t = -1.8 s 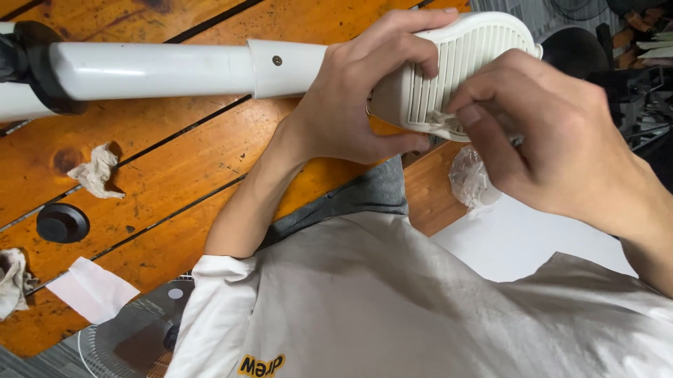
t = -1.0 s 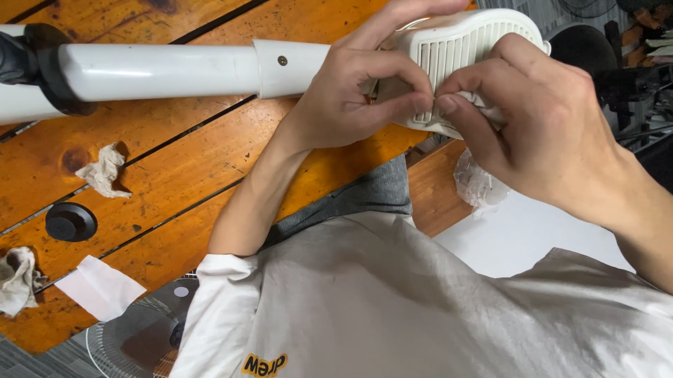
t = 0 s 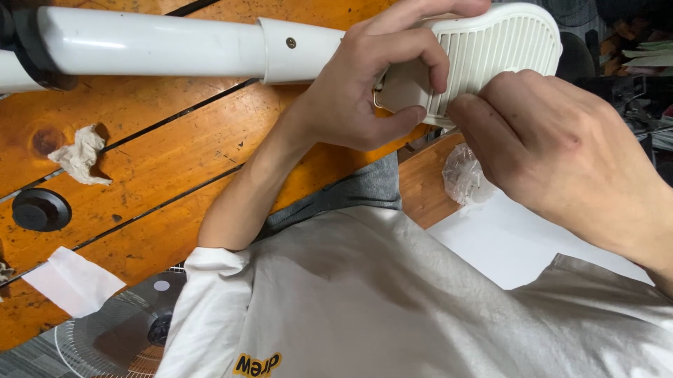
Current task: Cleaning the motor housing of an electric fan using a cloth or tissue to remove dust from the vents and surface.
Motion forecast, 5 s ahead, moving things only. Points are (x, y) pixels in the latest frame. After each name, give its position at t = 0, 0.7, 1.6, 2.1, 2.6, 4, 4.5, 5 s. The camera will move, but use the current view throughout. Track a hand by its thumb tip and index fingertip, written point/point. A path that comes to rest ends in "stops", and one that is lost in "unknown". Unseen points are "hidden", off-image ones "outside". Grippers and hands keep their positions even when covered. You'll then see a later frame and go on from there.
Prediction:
white pedestal fan body with motor housing: (291, 53) (290, 52) (289, 54) (293, 51) (298, 42) (319, 48) (311, 61) (307, 58)
white cleaning wipe: (447, 127) (484, 137) (509, 131) (490, 110) (517, 112) (475, 153) (461, 133) (584, 145)
left hand: (422, 100)/(434, 93) (436, 134)/(433, 94) (437, 121)/(448, 46) (462, 132)/(451, 45) (455, 124)/(450, 31) (450, 133)/(446, 46) (446, 139)/(451, 41) (446, 139)/(449, 39)
right hand: (511, 94)/(492, 131) (450, 118)/(451, 117) (451, 113)/(444, 105) (433, 136)/(462, 59) (431, 134)/(449, 93) (465, 113)/(461, 105) (472, 116)/(454, 108) (556, 159)/(578, 142)

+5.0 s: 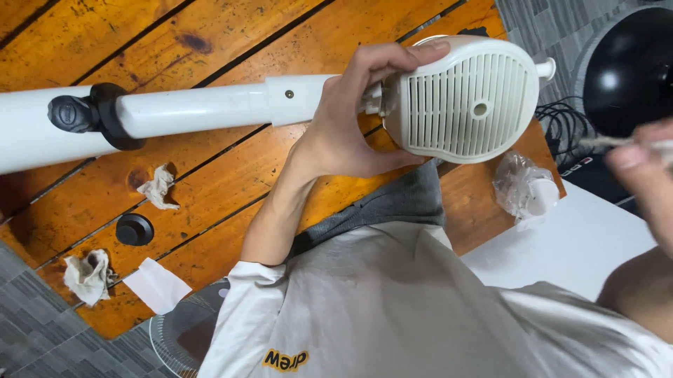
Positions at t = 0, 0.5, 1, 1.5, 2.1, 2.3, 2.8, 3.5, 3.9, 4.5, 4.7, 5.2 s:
white pedestal fan body with motor housing: (291, 101) (302, 83) (282, 92) (280, 98) stops
white cleaning wipe: (636, 144) (511, 184) (455, 178) (514, 165) (493, 113) (486, 111) (488, 106) (480, 119) (489, 103) (489, 73) (478, 67) (465, 55)
left hand: (433, 155)/(411, 67) (433, 146)/(414, 70) (430, 148)/(417, 52) (433, 155)/(411, 59) (425, 159)/(405, 65) (427, 157)/(402, 64) (424, 158)/(401, 63) (420, 156)/(398, 68) (423, 159)/(401, 69) (425, 152)/(396, 71) (421, 148)/(392, 69) (418, 159)/(391, 82)
right hand: (602, 161)/(629, 141) (474, 136)/(467, 121) (449, 124)/(440, 109) (467, 117)/(456, 104) (461, 81)/(445, 89) (465, 87)/(437, 83) (484, 112)/(437, 88) (433, 97)/(425, 94) (464, 89)/(439, 83) (458, 106)/(436, 72) (453, 108)/(432, 67) (461, 95)/(457, 53)

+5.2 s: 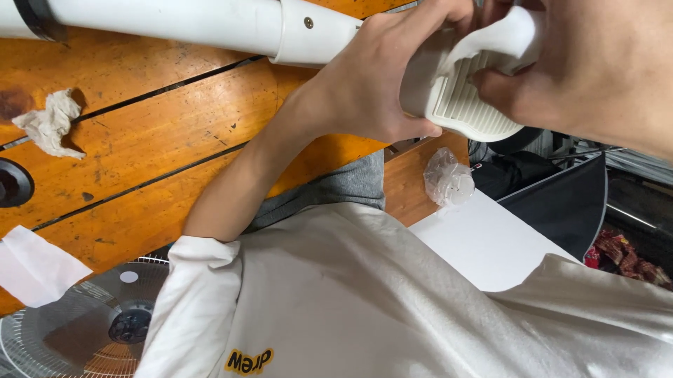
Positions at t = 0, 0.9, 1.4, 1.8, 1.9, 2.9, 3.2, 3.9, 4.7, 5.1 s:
white pedestal fan body with motor housing: (306, 33) (307, 33) (310, 30) (312, 29) (315, 26) (322, 19) (315, 19) (314, 19) (319, 13) (315, 14)
white cleaning wipe: (505, 38) (503, 87) (512, 57) (470, 143) (465, 156) (531, 140) (539, 115) (575, 34) (561, 106) (525, 113)
left hand: (444, 135)/(462, 40) (444, 134)/(457, 46) (447, 136)/(465, 37) (452, 131)/(464, 38) (452, 129)/(464, 38) (461, 116)/(476, 35) (466, 118)/(477, 33) (482, 57)/(466, 66) (484, 68)/(462, 63) (480, 63)/(461, 68)
right hand: (488, 78)/(497, 33) (493, 101)/(469, 65) (476, 63)/(482, 43) (516, 104)/(491, 85) (500, 109)/(485, 98) (501, 98)/(505, 101) (489, 88)/(508, 85) outside/(563, 6) (506, 111)/(490, 92) (494, 100)/(491, 102)

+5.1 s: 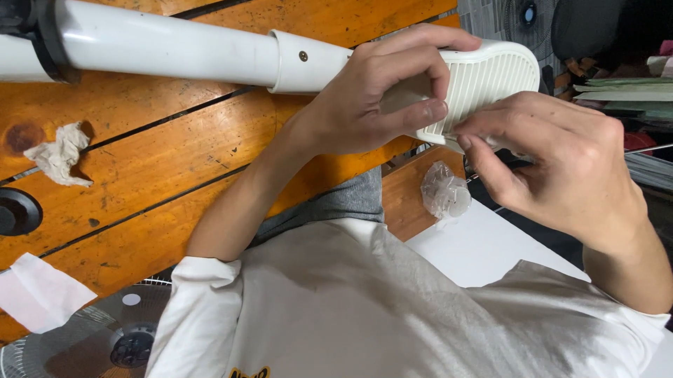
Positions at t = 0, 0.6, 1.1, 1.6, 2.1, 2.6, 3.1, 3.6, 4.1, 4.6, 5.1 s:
white pedestal fan body with motor housing: (302, 64) (299, 63) (298, 63) (299, 61) (301, 61) (313, 52) (308, 53) (300, 59) stops
white cleaning wipe: (496, 143) (491, 138) (495, 134) (495, 137) (535, 132) (564, 114) (505, 148) (536, 142) (458, 137) (474, 73) (459, 59)
left hand: (449, 105)/(435, 106) (438, 102)/(431, 104) (421, 105)/(428, 100) (417, 107)/(426, 101) (452, 127)/(447, 90) (447, 80)/(445, 90) (437, 146)/(461, 79) (437, 142)/(460, 81) (440, 153)/(467, 52) (439, 158)/(466, 41) (436, 149)/(451, 62)
right hand: (468, 131)/(466, 133) (459, 121)/(470, 136) (463, 117)/(473, 127) (468, 117)/(475, 125) (470, 111)/(491, 117) (521, 105)/(525, 94) (509, 152)/(504, 144) (487, 151)/(488, 139) (475, 120)/(482, 132) (479, 80)/(481, 78) (474, 90)/(452, 63)

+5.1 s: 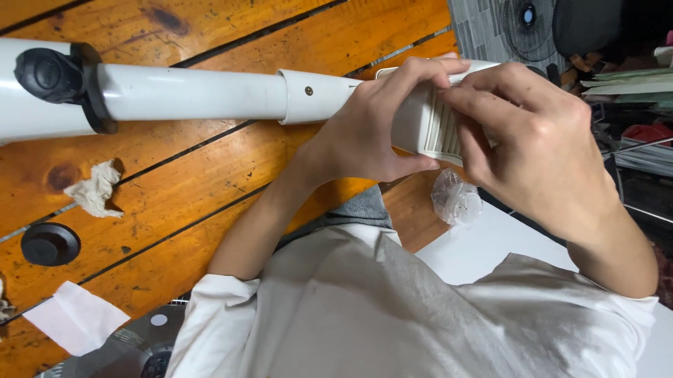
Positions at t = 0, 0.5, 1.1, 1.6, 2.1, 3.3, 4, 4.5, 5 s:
white pedestal fan body with motor housing: (308, 98) (309, 101) (315, 107) (314, 112) (326, 120) (315, 109) (314, 112) stops
white cleaning wipe: (452, 84) (499, 81) (476, 92) (472, 102) (488, 96) (472, 97) (472, 137) (476, 105) (467, 144)
left hand: (439, 165)/(445, 88) (439, 168)/(448, 71) (450, 173)/(444, 71) (447, 175)/(437, 86) (459, 184)/(442, 101) (447, 168)/(441, 84) (444, 163)/(446, 92) (454, 174)/(443, 92) (451, 170)/(444, 94)
right hand: (469, 110)/(446, 88) (457, 105)/(449, 88) (461, 91)/(454, 88) (443, 112)/(452, 96) (455, 107)/(457, 101) (453, 87)/(456, 79) (443, 143)/(442, 127) (456, 89)/(461, 82) (446, 158)/(446, 150)

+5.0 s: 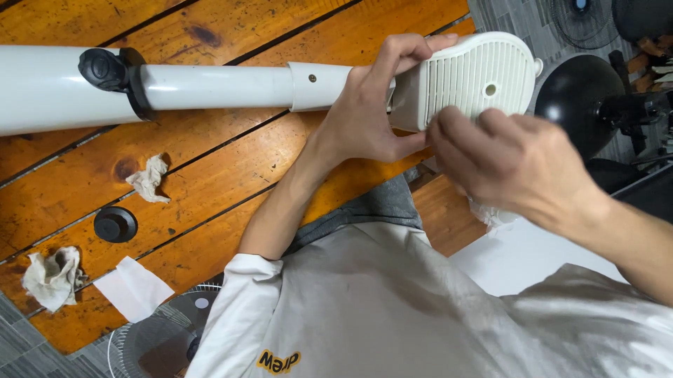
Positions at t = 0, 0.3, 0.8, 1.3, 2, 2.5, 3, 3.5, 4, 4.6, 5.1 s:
white cleaning wipe: (467, 111) (464, 134) (467, 69) (435, 119) (467, 121) (461, 126) (459, 67) (488, 128) (461, 124) (463, 109) (490, 79)
left hand: (447, 134)/(431, 57) (442, 131)/(430, 58) (448, 135)/(425, 64) (440, 130)/(421, 66) (444, 133)/(422, 71) (438, 134)/(420, 71) (440, 140)/(427, 65) (438, 131)/(427, 70) (438, 131)/(432, 72) (430, 86)/(421, 98) (424, 84)/(411, 100)
right hand: (445, 125)/(444, 118) (441, 108)/(453, 110) (453, 62)/(453, 58) (471, 118)/(449, 122) (446, 128)/(450, 125) (451, 133)/(438, 136) (456, 86)/(443, 82) (504, 112)/(484, 114) (443, 117)/(451, 100) (463, 89)/(456, 78) (544, 47)/(572, 40)

